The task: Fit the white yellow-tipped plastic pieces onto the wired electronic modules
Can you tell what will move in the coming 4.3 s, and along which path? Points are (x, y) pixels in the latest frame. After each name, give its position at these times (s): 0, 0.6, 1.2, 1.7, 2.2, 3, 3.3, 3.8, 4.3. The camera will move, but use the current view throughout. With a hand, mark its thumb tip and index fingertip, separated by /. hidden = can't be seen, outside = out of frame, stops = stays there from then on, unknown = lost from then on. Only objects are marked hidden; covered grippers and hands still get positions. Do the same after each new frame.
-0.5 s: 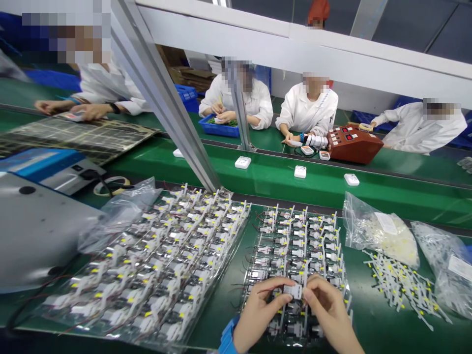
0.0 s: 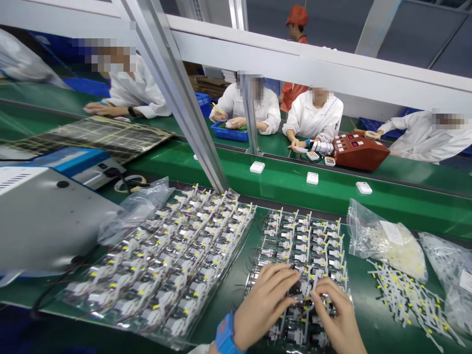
white module with red and black wires: (268, 243) (268, 243) (268, 243) (268, 243) (268, 243) (268, 243) (268, 243) (268, 241) (305, 283)
left hand: (293, 299)/(301, 277) (249, 241)/(258, 239) (254, 242)/(264, 243) (255, 242)/(262, 246) (264, 243)/(271, 241) (250, 244)/(256, 243) (258, 246)/(254, 254) (261, 245)/(269, 236) (294, 263)/(294, 254)
right hand: (314, 294)/(314, 304) (316, 295)/(313, 298) (317, 294)/(312, 299) (316, 295)/(311, 300) (314, 295)/(310, 301) (314, 298)/(310, 302) (312, 298)/(308, 302) (312, 298)/(308, 303) (308, 295)/(307, 278)

